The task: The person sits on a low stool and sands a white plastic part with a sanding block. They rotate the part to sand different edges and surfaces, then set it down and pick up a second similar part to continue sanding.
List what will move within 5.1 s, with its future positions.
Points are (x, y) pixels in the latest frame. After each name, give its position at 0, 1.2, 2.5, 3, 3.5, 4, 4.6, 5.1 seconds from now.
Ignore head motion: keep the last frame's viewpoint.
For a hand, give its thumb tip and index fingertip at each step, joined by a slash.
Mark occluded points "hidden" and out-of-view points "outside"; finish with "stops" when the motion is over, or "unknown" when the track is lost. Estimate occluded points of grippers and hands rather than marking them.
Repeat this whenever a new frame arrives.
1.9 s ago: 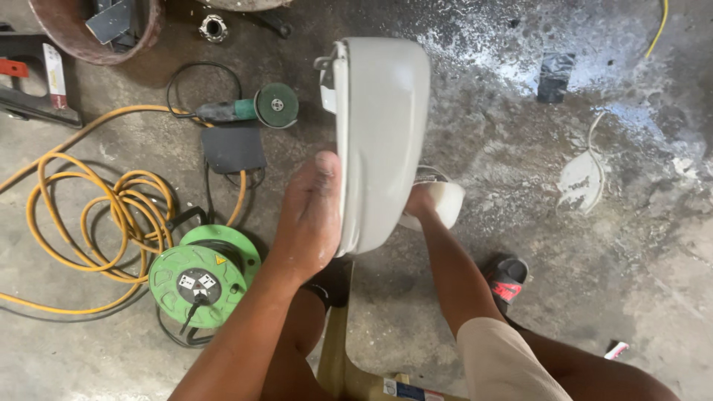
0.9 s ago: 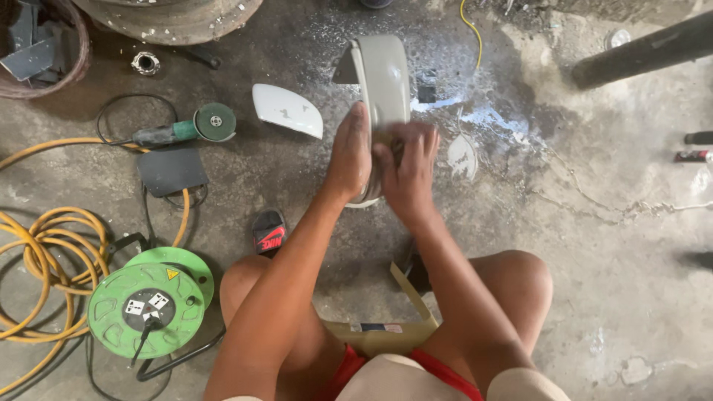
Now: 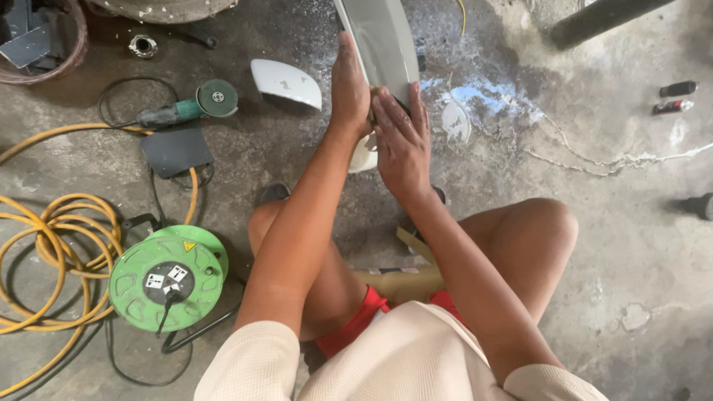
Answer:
grey-white plastic mirror housing: (382, 50) (394, 86) (435, 57) (406, 61) (392, 54) (375, 70) (390, 95) (364, 108)
yellow-backed black sandpaper: (377, 95) (418, 89) hidden hidden (426, 72) (703, 240) (676, 259) (651, 276)
left hand: (340, 36)/(375, 32) (394, 74)/(387, 61) outside outside (384, 79)/(381, 88) (341, 64)/(360, 72) (361, 89)/(374, 98) (337, 104)/(348, 116)
right hand: (383, 124)/(377, 102) (422, 93)/(423, 87) (444, 78)/(411, 72) (418, 87)/(395, 84) (425, 66)/(410, 59) (684, 250)/(689, 260) outside (639, 280)/(645, 278)

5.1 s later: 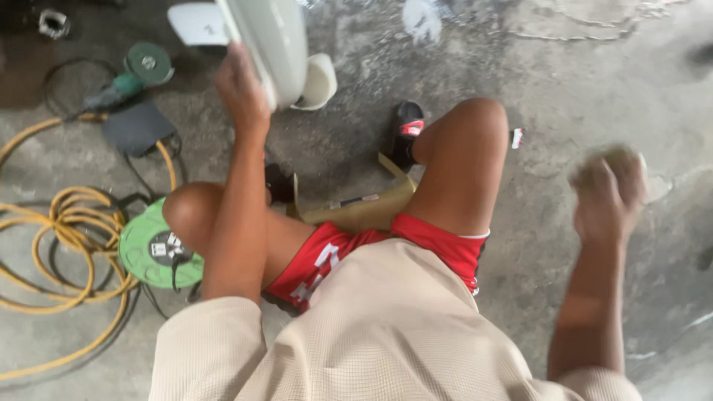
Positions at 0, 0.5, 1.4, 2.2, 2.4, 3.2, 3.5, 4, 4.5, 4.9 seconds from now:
grey-white plastic mirror housing: (271, 42) outside outside outside outside outside outside outside outside outside
yellow-backed black sandpaper: (607, 162) hidden hidden outside outside outside outside outside outside outside
left hand: (235, 48)/(260, 56) outside outside outside outside outside outside outside outside outside
right hand: (595, 168)/(600, 165) (318, 65)/(306, 62) (326, 89)/(321, 78) outside outside outside outside outside outside outside

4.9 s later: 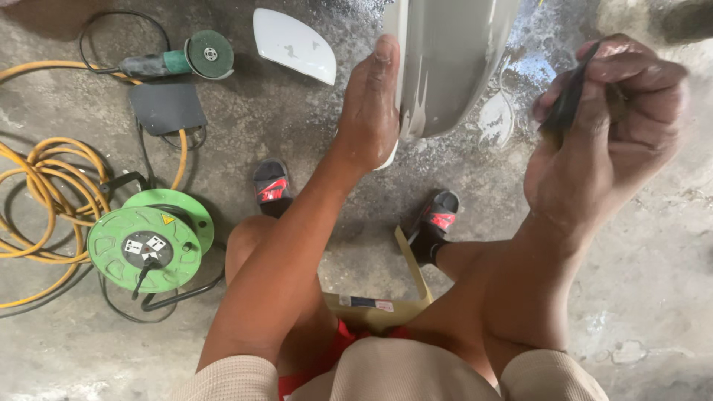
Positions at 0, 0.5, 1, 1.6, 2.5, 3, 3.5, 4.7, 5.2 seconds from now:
grey-white plastic mirror housing: (448, 61) (452, 46) (430, 37) (425, 39) (461, 42) (448, 51) (450, 61) (486, 95) (498, 73)
yellow-backed black sandpaper: (568, 98) (478, 76) (442, 86) (434, 72) (478, 117) (448, 114) (439, 128) (452, 76) (449, 73)
left hand: (380, 45)/(426, 72) (401, 49)/(423, 89) (394, 35)/(424, 63) (381, 28)/(425, 39) (428, 57)/(443, 90) (411, 43)/(439, 62) (424, 130)/(431, 90) (456, 84)/(444, 30) (472, 102)/(464, 62)
right hand: (588, 70)/(598, 71) (441, 94)/(451, 86) (422, 88)/(429, 69) (429, 95)/(425, 88) (448, 87)/(463, 88) (430, 96)/(453, 72) (456, 86)/(504, 38) (524, 93)/(491, 94) (531, 79)/(499, 77)

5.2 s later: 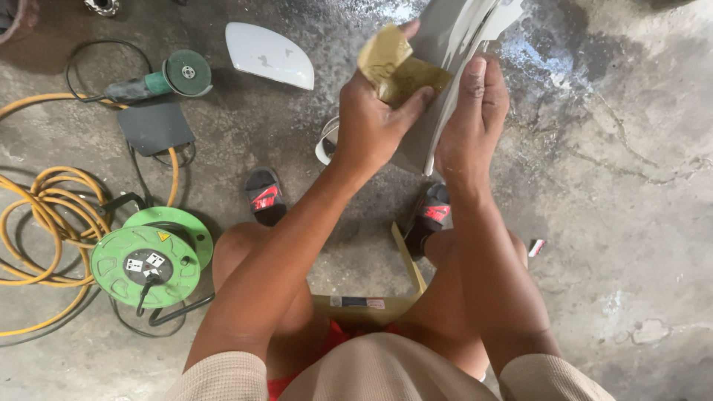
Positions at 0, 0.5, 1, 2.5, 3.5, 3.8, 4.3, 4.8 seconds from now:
grey-white plastic mirror housing: (451, 61) (446, 56) (436, 58) (466, 59) (453, 47) (457, 48) (441, 64) (455, 56)
yellow-backed black sandpaper: (399, 67) (407, 78) (409, 84) (415, 79) (415, 85) (421, 93) (404, 78) (426, 110)
left hand: (426, 94)/(412, 55) (429, 90)/(423, 75) (421, 89)/(415, 75) (435, 102)/(429, 83) (429, 83)/(415, 64) (428, 84)/(417, 66) (427, 77)/(415, 63) (435, 96)/(425, 75)
right hand: (482, 64)/(453, 65) (475, 69)/(451, 64) (466, 69)/(444, 67) (515, 64)/(477, 71) (457, 87)/(443, 84) (462, 81)/(445, 85) (460, 86)/(441, 90) (465, 89)/(443, 90)

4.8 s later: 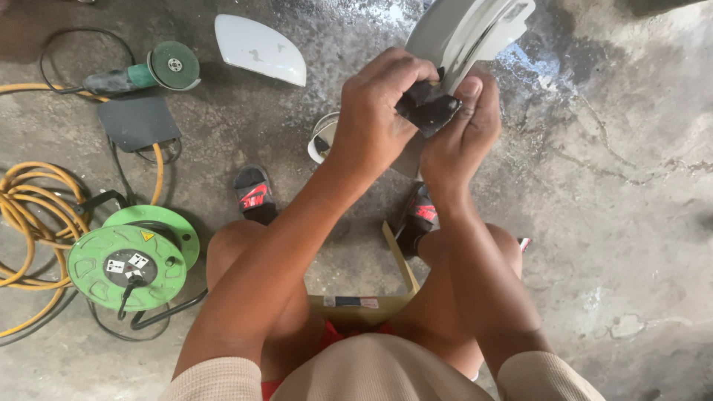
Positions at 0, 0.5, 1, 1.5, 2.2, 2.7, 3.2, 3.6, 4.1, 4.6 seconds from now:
grey-white plastic mirror housing: (457, 53) (438, 55) (436, 55) (444, 57) (434, 68) (413, 79) (408, 83) (409, 81) (414, 73) (441, 53)
yellow-backed black sandpaper: (428, 107) (413, 83) (404, 89) (413, 86) (399, 71) (393, 51) (391, 56) (384, 36) (382, 61) (397, 86)
left hand: (437, 92)/(428, 71) (429, 83)/(418, 65) (420, 75)/(413, 63) (423, 77)/(419, 62) (413, 60)/(405, 58) (415, 40)/(389, 61) (412, 41)/(385, 64) (407, 34)/(390, 54) (408, 50)/(380, 75) (414, 68)/(394, 87)
right hand: (467, 87)/(443, 88) (453, 91)/(437, 86) (448, 93)/(432, 95) (454, 87)/(436, 96) (439, 93)/(426, 96) (425, 97)/(417, 98) (426, 97)/(416, 99) (427, 98)/(416, 104) (418, 102)/(410, 105) (440, 82)/(429, 94)

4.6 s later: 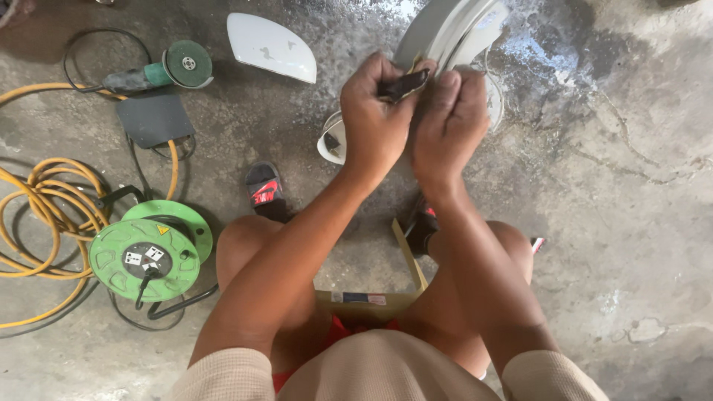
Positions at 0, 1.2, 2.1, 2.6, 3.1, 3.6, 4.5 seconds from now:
grey-white plastic mirror housing: (448, 50) (427, 79) (430, 63) (429, 74) (429, 102) (440, 107) (415, 126)
yellow-backed black sandpaper: (403, 85) (398, 50) (394, 75) (371, 65) (381, 82) (388, 81) (445, 62)
left hand: (420, 66)/(400, 85) (424, 41)/(394, 69) (417, 61)/(391, 86) (401, 54)/(387, 58) (397, 82)/(400, 46) (420, 76)/(414, 76) (442, 101)/(432, 89)
right hand: (446, 80)/(436, 92) (438, 90)/(429, 98) (440, 83)/(427, 95) (456, 76)/(444, 87) (437, 95)/(435, 92) (448, 55)/(459, 53) (451, 43)/(474, 36)

